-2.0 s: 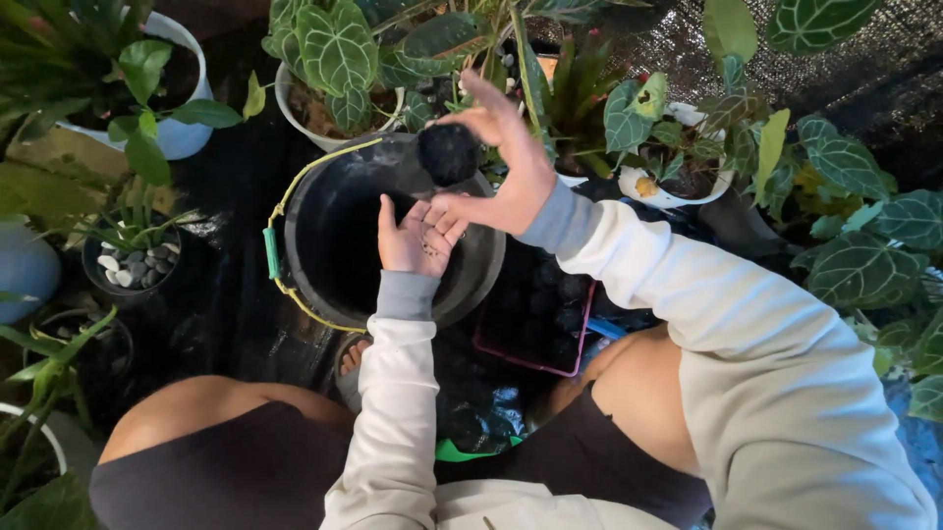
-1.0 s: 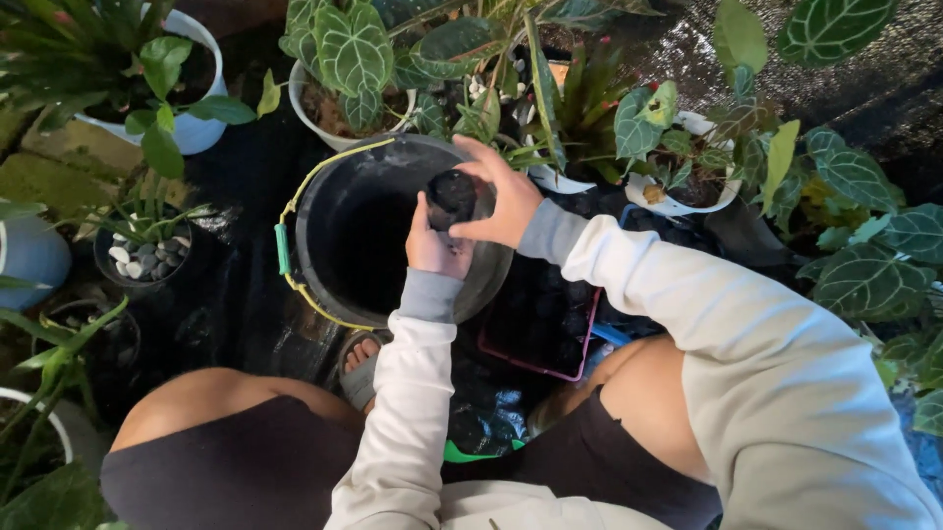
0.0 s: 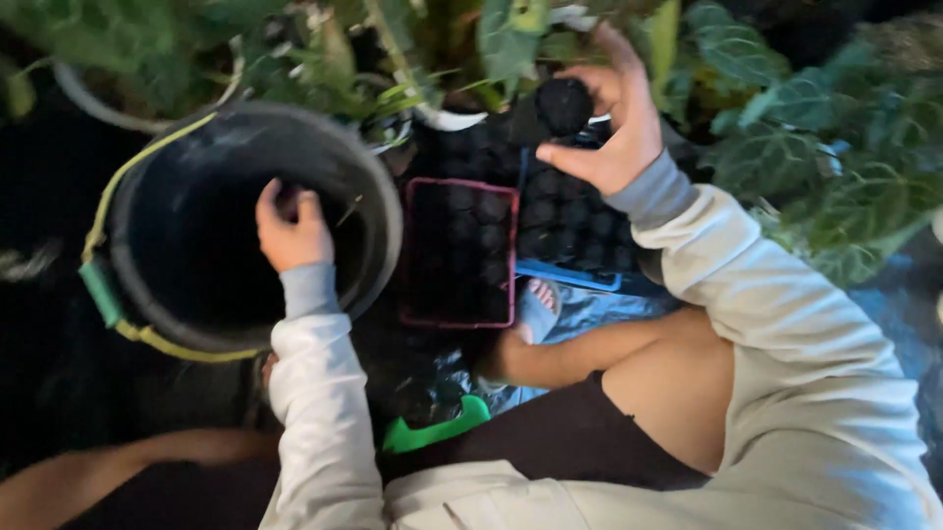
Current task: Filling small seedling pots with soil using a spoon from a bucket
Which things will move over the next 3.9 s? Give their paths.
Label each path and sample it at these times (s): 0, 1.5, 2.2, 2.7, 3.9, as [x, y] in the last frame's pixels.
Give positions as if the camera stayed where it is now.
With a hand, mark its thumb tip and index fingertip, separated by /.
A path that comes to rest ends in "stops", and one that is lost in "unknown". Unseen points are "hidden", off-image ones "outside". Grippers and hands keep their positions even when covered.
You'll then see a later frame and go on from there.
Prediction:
small black seedling pot filled with soil: [554, 112] [715, 117] [711, 162] [657, 183] hidden
left hand: [306, 199]/[277, 185] [341, 233]/[352, 212] [317, 216]/[326, 175] [298, 221]/[304, 178] [282, 231]/[285, 184]
right hand: [548, 155]/[609, 30] [692, 156]/[804, 62] [701, 181]/[775, 130] [642, 201]/[695, 152] [624, 166]/[632, 122]

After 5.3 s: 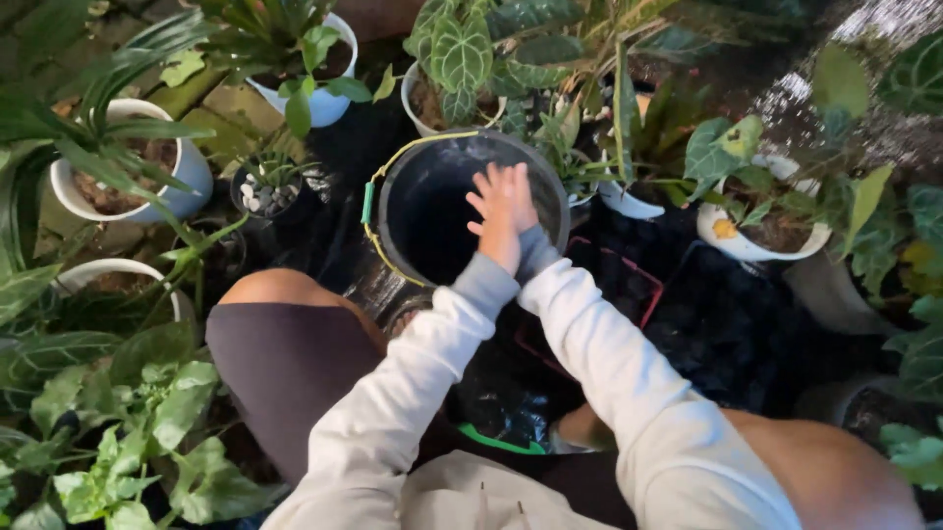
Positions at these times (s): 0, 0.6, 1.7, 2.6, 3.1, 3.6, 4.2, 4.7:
left hand: [516, 185]/[505, 164] [460, 164]/[490, 163] [439, 152]/[498, 142] [452, 146]/[466, 140] [482, 102]/[491, 122] [433, 119]/[424, 122] [425, 115]/[408, 123] [404, 150]/[395, 140]
right hand: [518, 172]/[488, 174] [508, 175]/[498, 152] [455, 229]/[441, 185] [642, 116]/[628, 134] unknown

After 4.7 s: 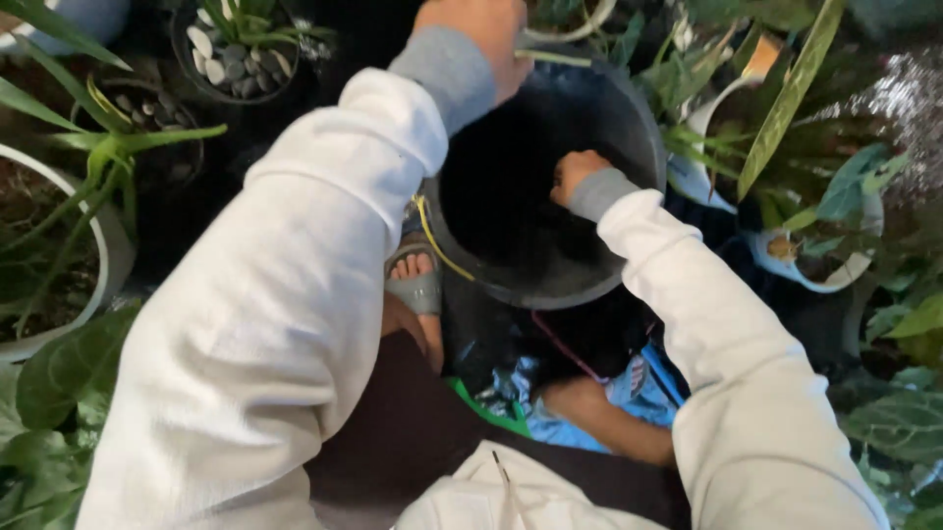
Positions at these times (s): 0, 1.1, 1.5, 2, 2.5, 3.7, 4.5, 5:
small metal spoon with ornate handle: hidden [539, 188] hidden hidden hidden hidden [624, 187] [645, 196]
left hand: [514, 54]/[504, 28] [514, 54]/[505, 28] [519, 62]/[516, 32] [523, 63]/[518, 36] [520, 64]/[513, 34] [523, 69]/[526, 38] [497, 82]/[484, 49] [491, 87]/[481, 42]
right hand: [564, 192]/[568, 187] [556, 197]/[556, 192] [492, 180]/[491, 180] [593, 166]/[598, 169] [574, 201]/[578, 202] [509, 149]/[509, 145] [655, 179]/[648, 188] [679, 182]/[681, 191]

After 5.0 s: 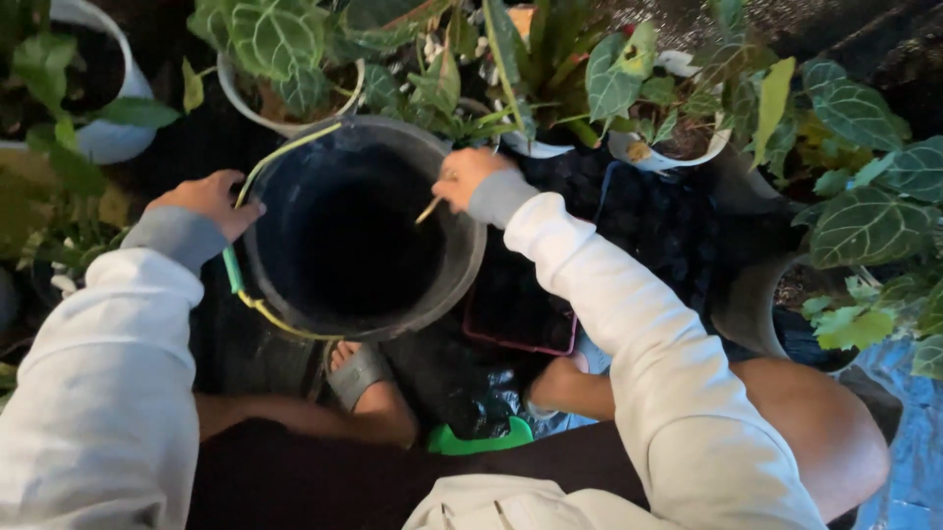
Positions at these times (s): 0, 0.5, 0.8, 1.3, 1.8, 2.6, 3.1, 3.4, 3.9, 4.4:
small metal spoon with ornate handle: [427, 211] [450, 175] [449, 192] hidden hidden hidden [401, 234] [395, 236] [397, 233] [400, 229]
left hand: [254, 213]/[233, 186] [265, 221]/[241, 213] [269, 226]/[256, 223] [216, 198]/[185, 152] [220, 198]/[193, 153] [219, 200]/[200, 159] [223, 199]/[207, 168] [224, 207]/[204, 166] [233, 208]/[211, 167] [237, 212]/[212, 172]
right hand: [448, 184]/[459, 187] [437, 176]/[451, 180] [428, 193]/[434, 192] [381, 193]/[379, 191] [322, 271]/[316, 265] [400, 255]/[408, 253] [393, 232]/[399, 228] [397, 236]/[395, 234] [410, 252]/[414, 251] [425, 224]/[433, 223]

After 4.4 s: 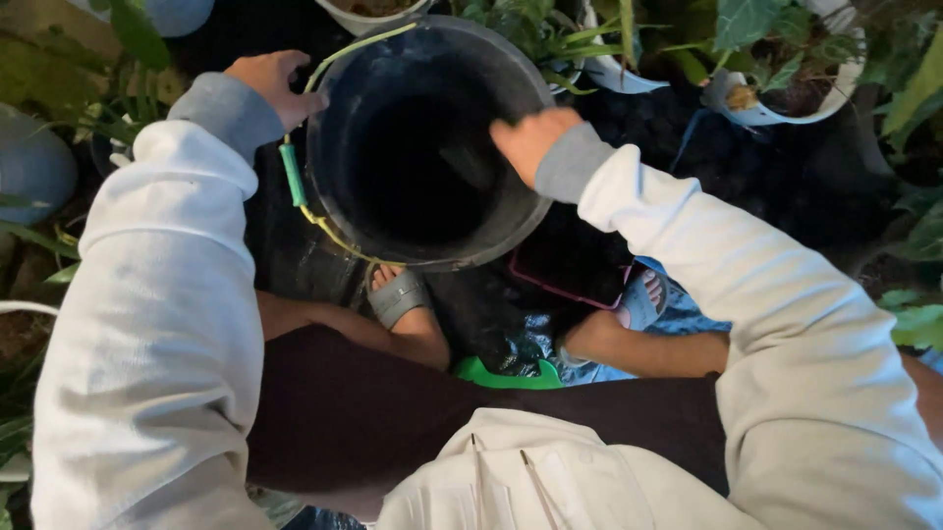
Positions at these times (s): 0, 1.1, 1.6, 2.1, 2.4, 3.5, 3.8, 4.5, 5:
left hand: [320, 104]/[299, 57] [317, 152]/[288, 120] [285, 62]/[262, 20] [409, 42]/[403, 9] [430, 66]/[422, 35] [319, 75]/[286, 19] [311, 122]/[288, 76] [312, 132]/[292, 85] [402, 91]/[386, 38]
right hand: [516, 146]/[525, 145] [626, 109]/[623, 68] [800, 188]/[789, 157] [744, 223]/[728, 201] [714, 224]/[698, 211] [785, 239]/[771, 195] [765, 227]/[758, 184] [767, 193]/[771, 163] [709, 185]/[701, 136]

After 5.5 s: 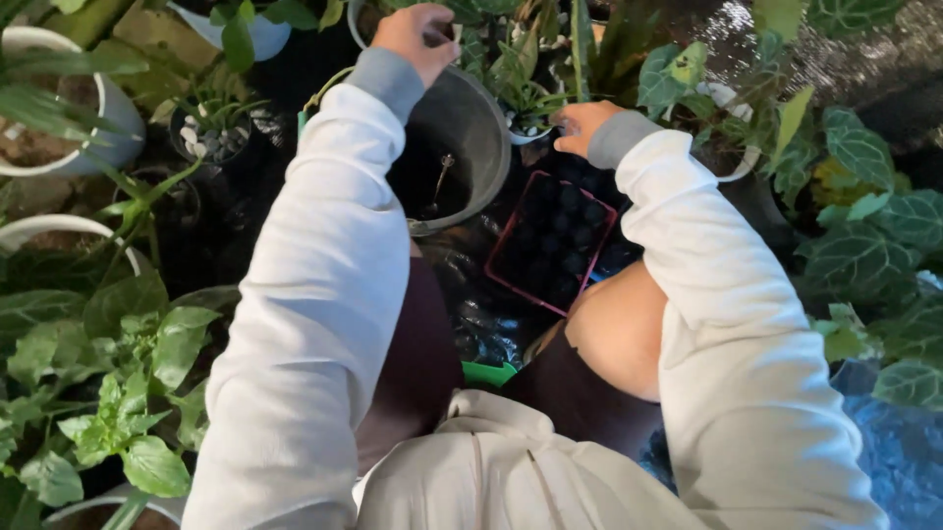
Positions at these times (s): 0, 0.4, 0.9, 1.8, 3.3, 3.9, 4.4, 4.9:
left hand: [449, 49]/[448, 14] [477, 52]/[477, 30] [427, 56]/[420, 13] [397, 89]/[386, 68] [459, 93]/[454, 71] [439, 101]/[430, 72] [436, 97]/[432, 70] [469, 119]/[479, 99]
right hand: [563, 145]/[561, 119] [507, 133]/[505, 113] [575, 131]/[572, 107] [604, 90]/[606, 97] [560, 137]/[556, 122] [569, 137]/[562, 120] [602, 126]/[604, 115] [695, 220]/[696, 186]

